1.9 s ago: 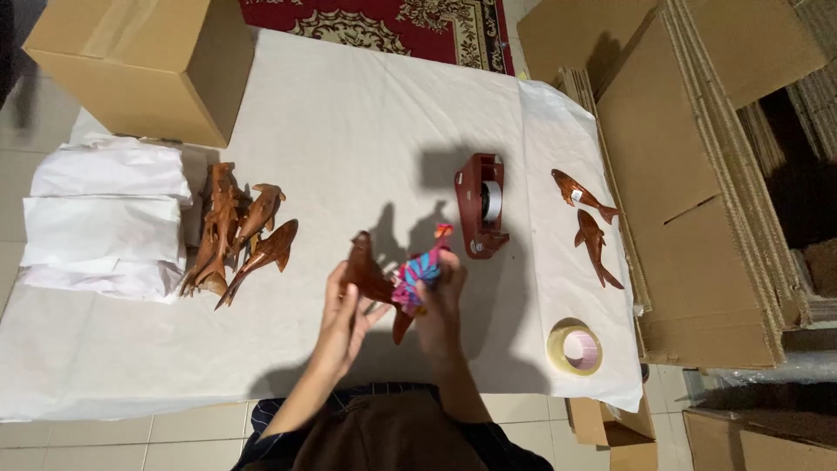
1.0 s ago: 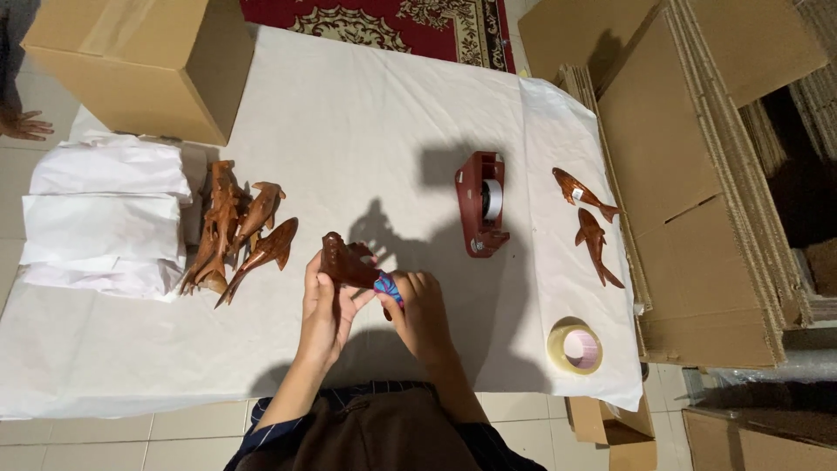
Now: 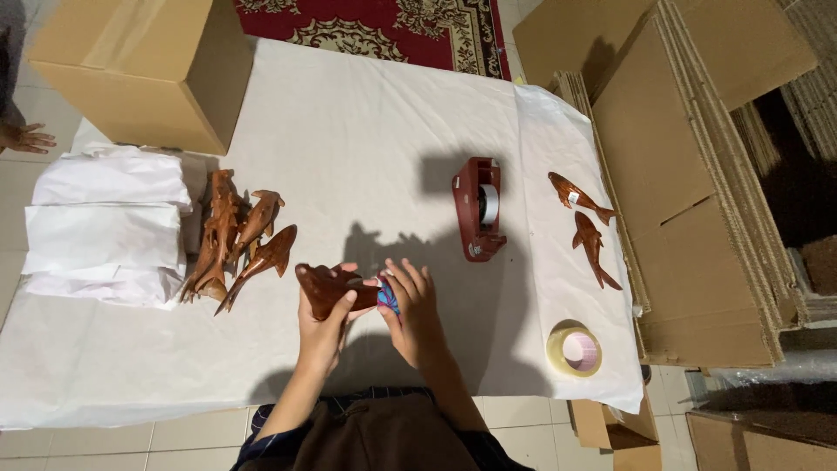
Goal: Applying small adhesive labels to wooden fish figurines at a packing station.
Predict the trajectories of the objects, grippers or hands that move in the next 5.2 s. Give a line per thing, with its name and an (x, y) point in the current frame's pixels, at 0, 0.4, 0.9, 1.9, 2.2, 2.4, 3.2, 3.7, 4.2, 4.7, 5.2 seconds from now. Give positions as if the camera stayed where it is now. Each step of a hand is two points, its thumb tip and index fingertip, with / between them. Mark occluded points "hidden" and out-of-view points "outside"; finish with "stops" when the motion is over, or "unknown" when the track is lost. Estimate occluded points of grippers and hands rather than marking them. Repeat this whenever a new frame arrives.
carved wooden whale figurine: (343, 290) (308, 294) (345, 306) (339, 288) (339, 290) (335, 289) (338, 297) (340, 298) (305, 273) (353, 286) (354, 293)
small multicolored cloth: (387, 294) (416, 266) (388, 304) (409, 316) (398, 318) (407, 318) (375, 296) (389, 296) (435, 281) (417, 300) (391, 287)
left hand: (354, 290)/(334, 265) (298, 281)/(277, 273) (358, 306)/(339, 292) (333, 281)/(316, 274) (334, 282)/(319, 276) (326, 279)/(311, 275) (315, 276)/(310, 276) (317, 277)/(322, 283) (267, 266)/(255, 271) (346, 287)/(333, 277) (355, 286)/(342, 285)
right hand: (379, 304)/(384, 275) (414, 284)/(421, 254) (388, 314)/(402, 318) (428, 284)/(394, 281) (405, 290)/(404, 315) (403, 290)/(404, 318) (382, 310)/(369, 287) (392, 297)/(385, 299) (445, 278)/(440, 280) (410, 290)/(416, 295) (393, 310)/(378, 270)

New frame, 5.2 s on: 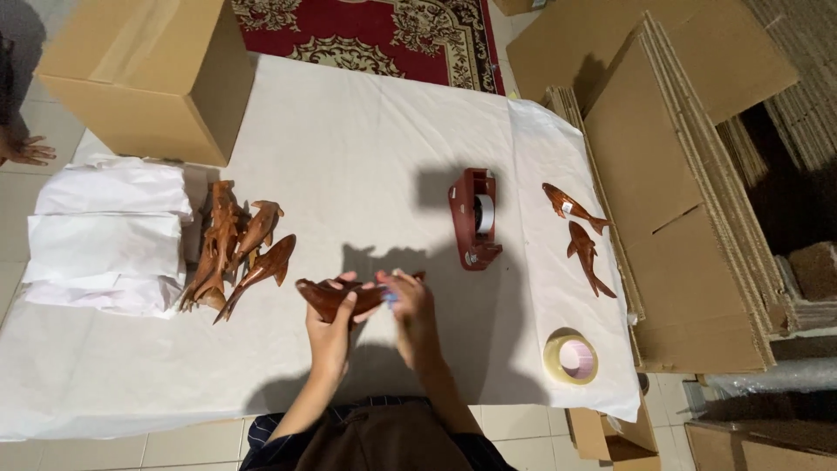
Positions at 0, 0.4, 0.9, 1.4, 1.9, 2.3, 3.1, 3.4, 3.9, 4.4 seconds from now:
carved wooden whale figurine: (353, 298) (354, 309) (325, 287) (337, 291) (331, 289) (342, 298) (344, 297) (349, 303) (358, 316) (354, 316)
small multicolored cloth: (390, 292) (413, 291) (425, 283) (419, 295) (432, 280) (412, 285) (415, 314) (425, 308) (393, 304) (408, 304)
left hand: (355, 291)/(341, 290) (349, 300)/(337, 294) (315, 279)/(302, 272) (328, 282)/(314, 279) (319, 281)/(307, 280) (331, 289)/(318, 288) (342, 288)/(326, 285) (355, 298)/(340, 294) (371, 318)/(361, 305) (368, 326)/(356, 307)
right hand: (392, 314)/(377, 275) (410, 288)/(411, 293) (441, 279)/(429, 273) (413, 293)/(412, 300) (447, 284)/(441, 264) (411, 293)/(408, 282) (416, 293)/(407, 307) (431, 290)/(420, 296) (400, 313)/(388, 302) (411, 309)/(407, 301)

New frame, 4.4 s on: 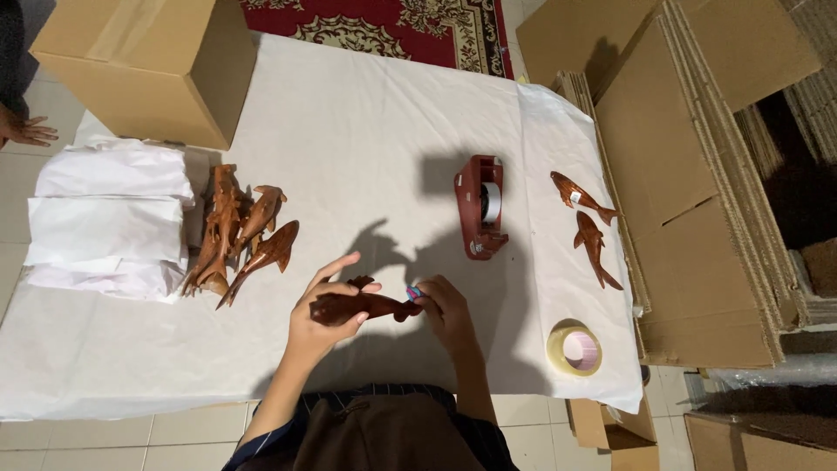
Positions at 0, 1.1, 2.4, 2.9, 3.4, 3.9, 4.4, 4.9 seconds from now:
carved wooden whale figurine: (358, 306) (384, 294) (388, 287) (386, 290) (367, 289) (360, 306) (374, 317) (348, 313)
small multicolored cloth: (413, 294) (400, 284) (377, 313) (429, 273) (397, 283) (417, 288) (395, 301) (400, 287)
left hand: (373, 316)/(361, 298) (396, 317)/(383, 275) (373, 351)/(380, 270) (386, 348)/(375, 281) (379, 300)/(347, 270) (351, 291)/(344, 272) (378, 296)/(353, 283) (325, 278)/(349, 283)
right hand: (416, 299)/(413, 292) (398, 295)/(395, 271) (391, 331)/(373, 321) (436, 284)/(429, 270) (403, 297)/(398, 281) (435, 282)/(441, 264) (383, 302)/(387, 301) (414, 288)/(406, 281)

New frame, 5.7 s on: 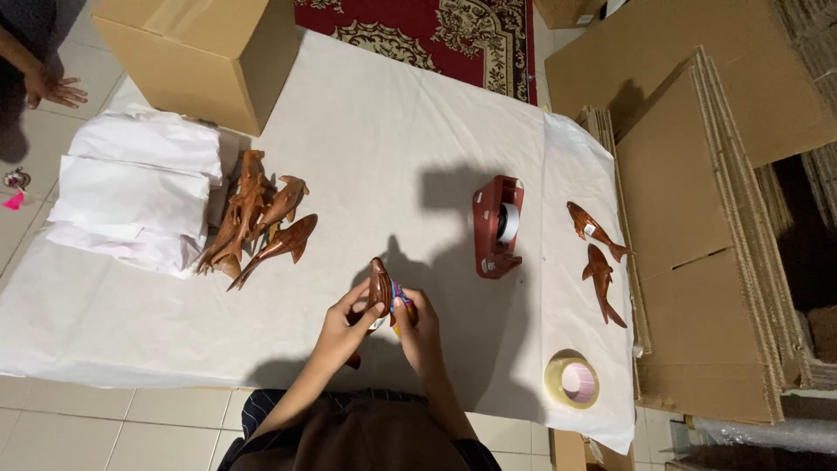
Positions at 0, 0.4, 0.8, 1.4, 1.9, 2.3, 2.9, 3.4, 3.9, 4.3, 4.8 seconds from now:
carved wooden whale figurine: (375, 304) (373, 309) (384, 314) (353, 299) (373, 309) (356, 301) (377, 309) (366, 301) (360, 297) (365, 296) (350, 295)
small multicolored cloth: (399, 298) (406, 307) (403, 291) (396, 310) (398, 309) (402, 312) (404, 302) (391, 315) (380, 317) (392, 318) (407, 317)
left hand: (383, 304)/(372, 278) (380, 296)/(370, 278) (395, 306)/(386, 281) (336, 274)/(339, 262) (373, 293)/(363, 272) (348, 279)/(340, 264) (378, 295)/(359, 272) (355, 282)/(347, 266) (341, 284)/(335, 266) (343, 283)/(338, 268) (321, 275)/(325, 260)
right hand: (397, 299)/(393, 296) (418, 296)/(409, 309) (409, 295)/(398, 289) (395, 303)/(394, 307) (392, 303)/(394, 311) (404, 302)/(400, 315) (393, 297)/(394, 314) (387, 318)/(388, 300) (377, 320)/(371, 293) (388, 323)/(381, 298) (399, 322)/(400, 297)

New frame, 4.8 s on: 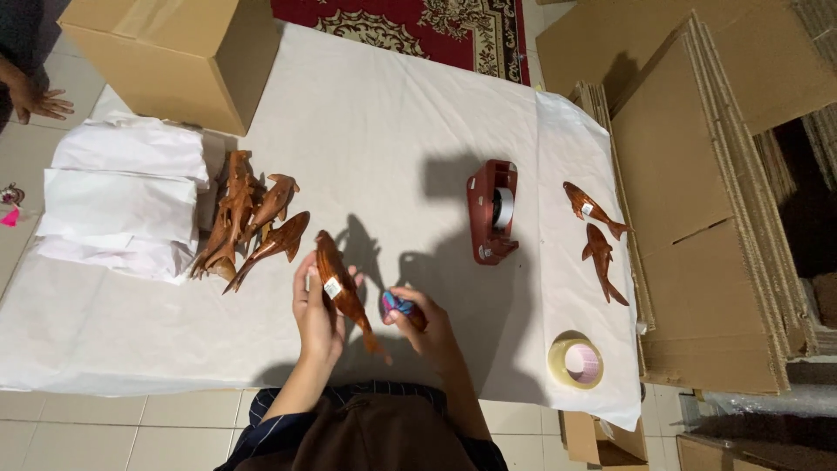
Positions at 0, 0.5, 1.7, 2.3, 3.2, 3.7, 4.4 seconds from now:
carved wooden whale figurine: (343, 290) (381, 315) (381, 310) (390, 326) (383, 322) (389, 323) (385, 311)
small multicolored cloth: (402, 309) (387, 280) (400, 289) (434, 287) (420, 279) (434, 286) (421, 276)
left hand: (312, 272)/(316, 256) (369, 285)/(378, 269) (385, 303)/(381, 272) (385, 327)/(401, 295) (399, 334)/(398, 302) (400, 333)/(401, 316) (401, 326)/(391, 296)
right hand: (393, 314)/(393, 289) (392, 296)/(388, 277) (403, 300)/(400, 290) (452, 280)/(436, 270) (420, 293)/(420, 281) (447, 278)/(439, 266) (433, 286)/(425, 276)

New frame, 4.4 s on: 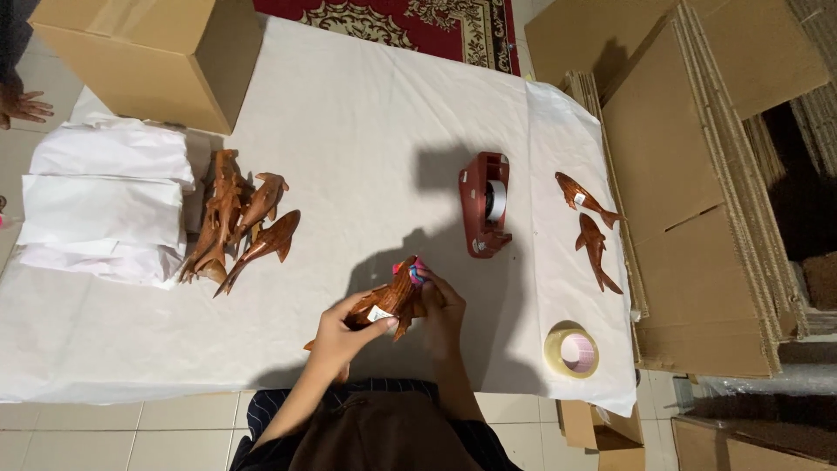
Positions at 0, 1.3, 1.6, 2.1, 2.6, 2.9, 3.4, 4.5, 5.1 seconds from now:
carved wooden whale figurine: (379, 309) (371, 314) (369, 313) (374, 315) (384, 322) (388, 303) (313, 282) (320, 289) (328, 292)
small multicolored cloth: (415, 272) (408, 273) (400, 273) (405, 278) (418, 284) (378, 277) (345, 320) (337, 325) (345, 316)
left hand: (395, 323)/(384, 294) (390, 320)/(384, 295) (389, 316)/(379, 296) (386, 318)/(380, 311) (395, 336)/(393, 317) (393, 322)/(381, 291) (296, 283)/(296, 267) (296, 272)/(333, 279) (305, 277)/(345, 270)
right hand: (427, 282)/(418, 272) (413, 291)/(403, 293) (392, 298)/(380, 284) (405, 289)/(393, 282) (451, 279)/(417, 268) (414, 288)/(397, 306) (353, 330)/(343, 314) (356, 335)/(331, 332) (359, 327)/(351, 322)

